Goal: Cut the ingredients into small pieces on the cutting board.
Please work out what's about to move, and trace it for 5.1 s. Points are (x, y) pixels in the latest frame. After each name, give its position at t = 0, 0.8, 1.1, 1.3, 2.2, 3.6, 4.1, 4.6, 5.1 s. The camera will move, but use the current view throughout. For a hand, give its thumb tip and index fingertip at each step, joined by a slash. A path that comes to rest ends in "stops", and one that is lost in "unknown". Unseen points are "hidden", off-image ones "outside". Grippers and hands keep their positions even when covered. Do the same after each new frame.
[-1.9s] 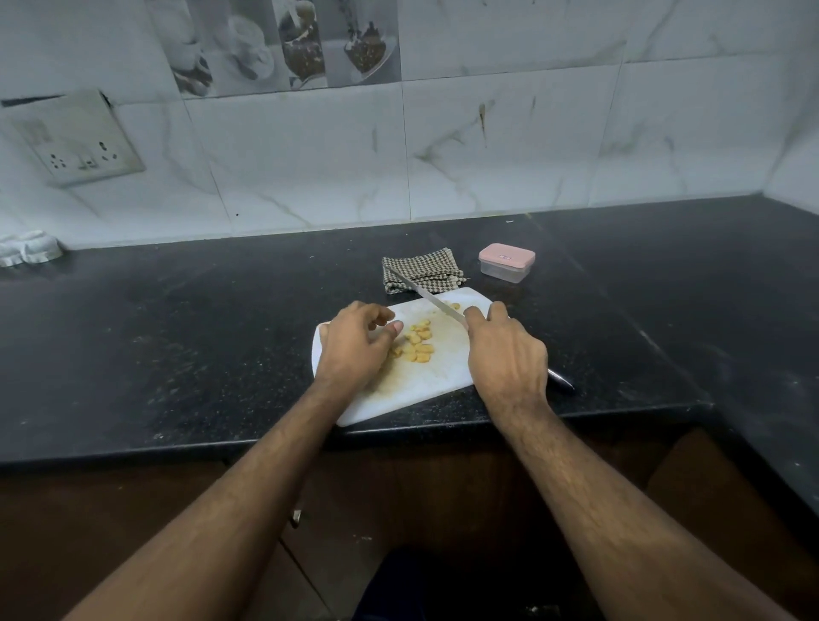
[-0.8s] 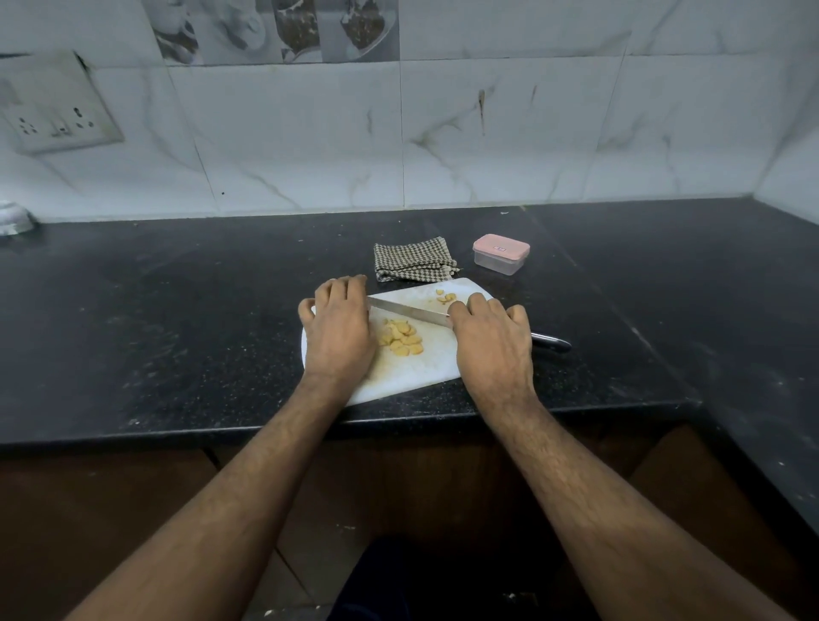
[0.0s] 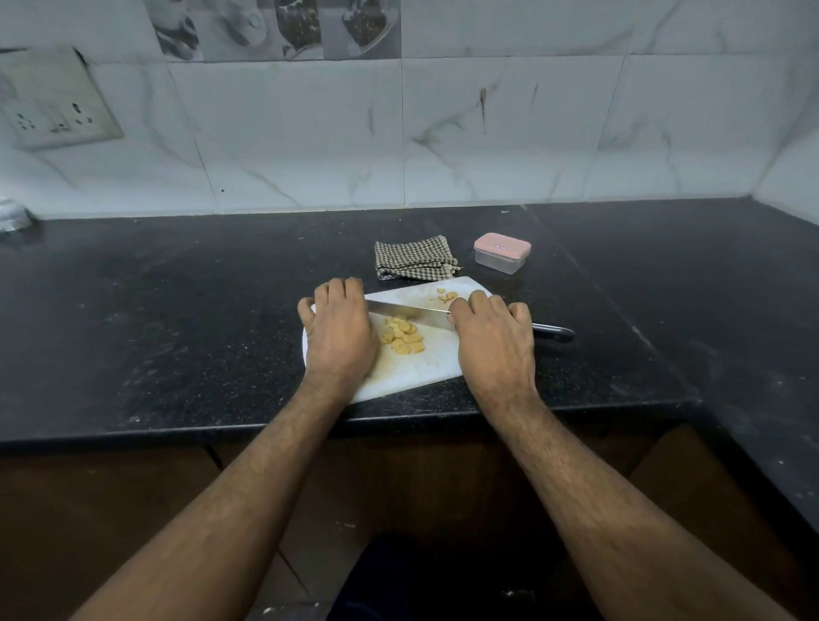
chef's knife with black handle: (447, 319) (447, 317) (450, 316) (451, 317) (451, 317) (431, 333) (424, 335) (418, 337) (418, 332)
pile of yellow ginger slices: (402, 335) (402, 335) (402, 335) (402, 335) (415, 343) (375, 345) (375, 345) (375, 345) hidden
left hand: (354, 311)/(356, 286) (372, 302)/(373, 292) (383, 304)/(390, 295) (389, 303)/(391, 292) (415, 329)/(414, 325) (345, 313)/(346, 327) (346, 301)/(341, 317) (345, 303)/(338, 308) (349, 305)/(343, 313)
right hand: (469, 318)/(460, 306) (471, 317)/(460, 301) (473, 318)/(465, 303) (469, 317)/(464, 302) (470, 314)/(469, 312) (439, 315)/(449, 321) (425, 337)/(448, 332) (423, 330)/(447, 333) (430, 327)/(438, 327)

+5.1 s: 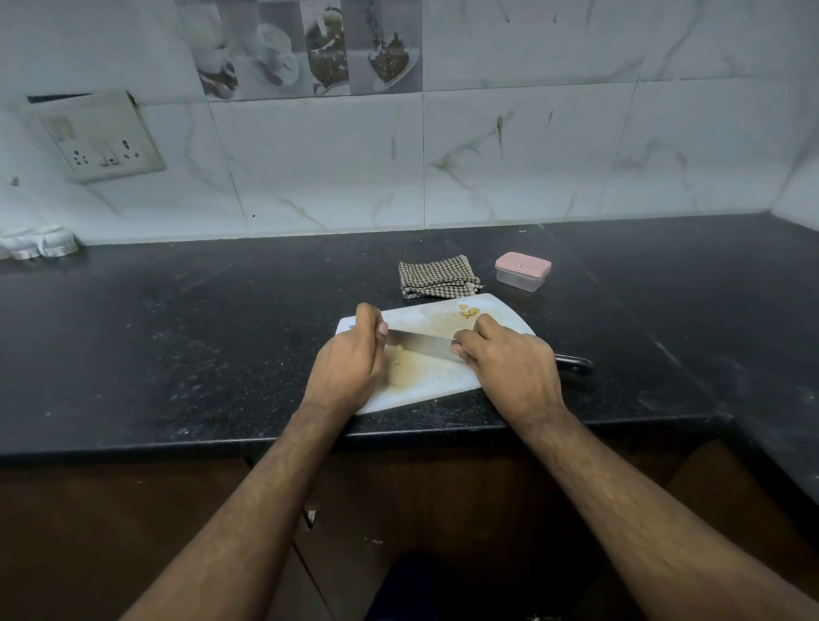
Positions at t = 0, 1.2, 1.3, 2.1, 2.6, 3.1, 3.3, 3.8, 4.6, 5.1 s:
chef's knife with black handle: (447, 348) (452, 327) (453, 326) (445, 336) (444, 337) (441, 335) (445, 333) (428, 333) (418, 346) (414, 344)
left hand: (381, 323)/(376, 331) (368, 311)/(362, 316) (367, 310)/(362, 315) (378, 342)/(393, 334) (383, 337)/(393, 335) (400, 349)/(395, 336) (401, 349)/(396, 334) (400, 349)/(389, 338) (396, 352)/(392, 350) (397, 349)/(395, 347)
right hand: (459, 344)/(465, 343) (463, 325)/(467, 322) (463, 323)/(469, 321) (450, 327)/(465, 333) (450, 331)/(466, 335) (441, 339)/(457, 328) (446, 339)/(458, 329) (443, 344)/(444, 339) (434, 353)/(437, 348) (428, 353)/(431, 347)

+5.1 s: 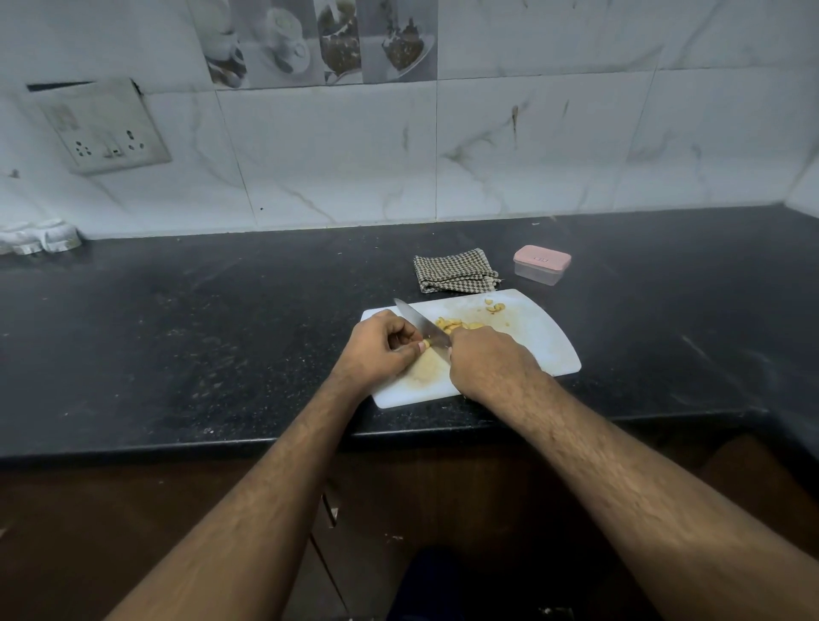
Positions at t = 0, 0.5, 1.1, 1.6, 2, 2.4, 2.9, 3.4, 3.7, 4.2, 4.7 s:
right hand: (457, 349)/(457, 342) (466, 354)/(459, 341) (468, 360)/(461, 345) (469, 370)/(454, 346) (475, 374)/(459, 349) (465, 375)/(452, 342) (468, 366)/(451, 343) (462, 373)/(448, 344) (469, 369)/(452, 341) (462, 371)/(448, 344) (458, 358)/(455, 344)

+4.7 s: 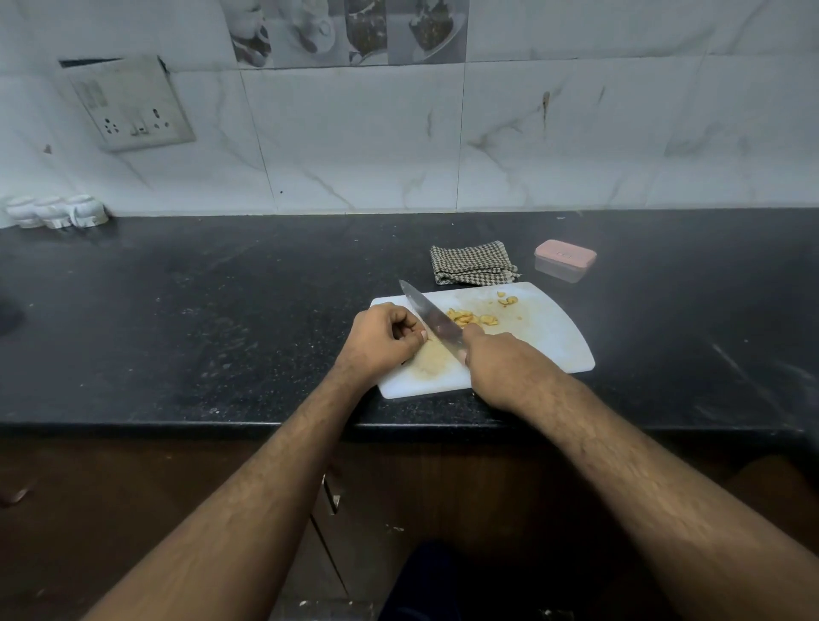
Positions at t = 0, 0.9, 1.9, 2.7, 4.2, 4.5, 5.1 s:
chef's knife with black handle: (454, 339) (482, 327) stops
left hand: (419, 335)/(420, 338) (435, 336)/(438, 329) (426, 334)/(435, 333) (423, 332)/(434, 312) (432, 338)/(432, 335) (426, 330)/(430, 335) (413, 327)/(429, 322)
right hand: (469, 353)/(468, 339) (483, 316)/(476, 331) stops

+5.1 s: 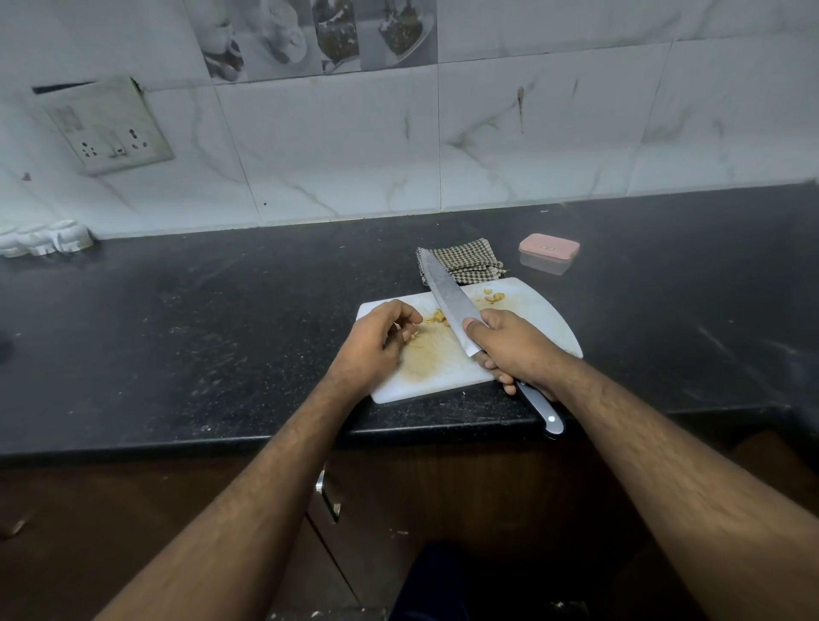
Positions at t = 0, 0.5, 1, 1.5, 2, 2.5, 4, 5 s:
left hand: (401, 331)/(417, 324) (395, 321)/(408, 312) (423, 336)/(422, 333) (416, 332)/(416, 339) (405, 306)/(418, 314) (425, 311)/(416, 318) (413, 316)/(424, 314) (411, 315)/(417, 315)

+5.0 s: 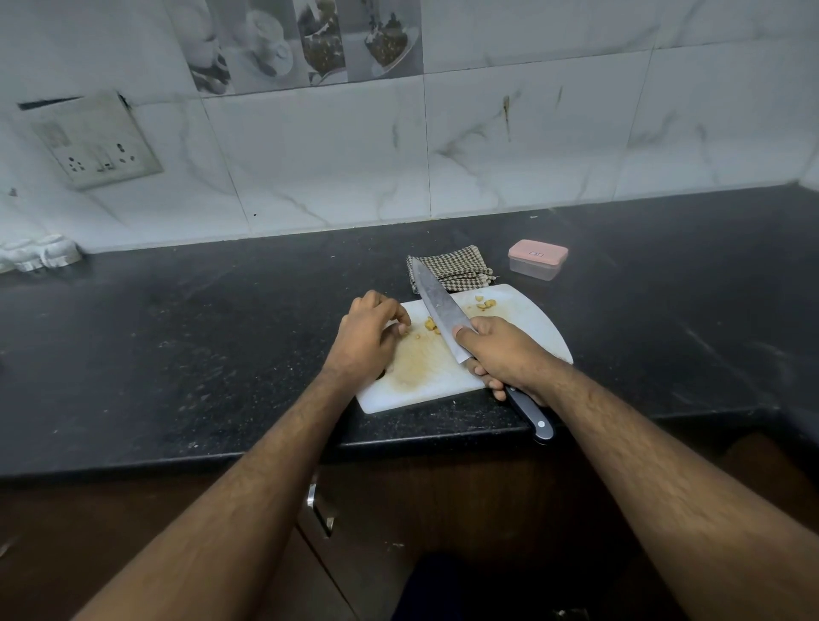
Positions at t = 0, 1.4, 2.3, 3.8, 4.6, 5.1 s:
chef's knife with black handle: (458, 335) (468, 328) (466, 328) (458, 343) (447, 340) (451, 360)
left hand: (401, 325)/(407, 324) (419, 327)/(418, 315) (427, 329)/(437, 313) (421, 352)/(417, 355) (421, 352)/(422, 347) (418, 353)/(423, 358)
right hand: (458, 326)/(450, 339) (469, 319)/(462, 323) (469, 318)/(463, 332) (453, 339)/(458, 323) (450, 342)/(456, 340) (455, 360)/(461, 358)

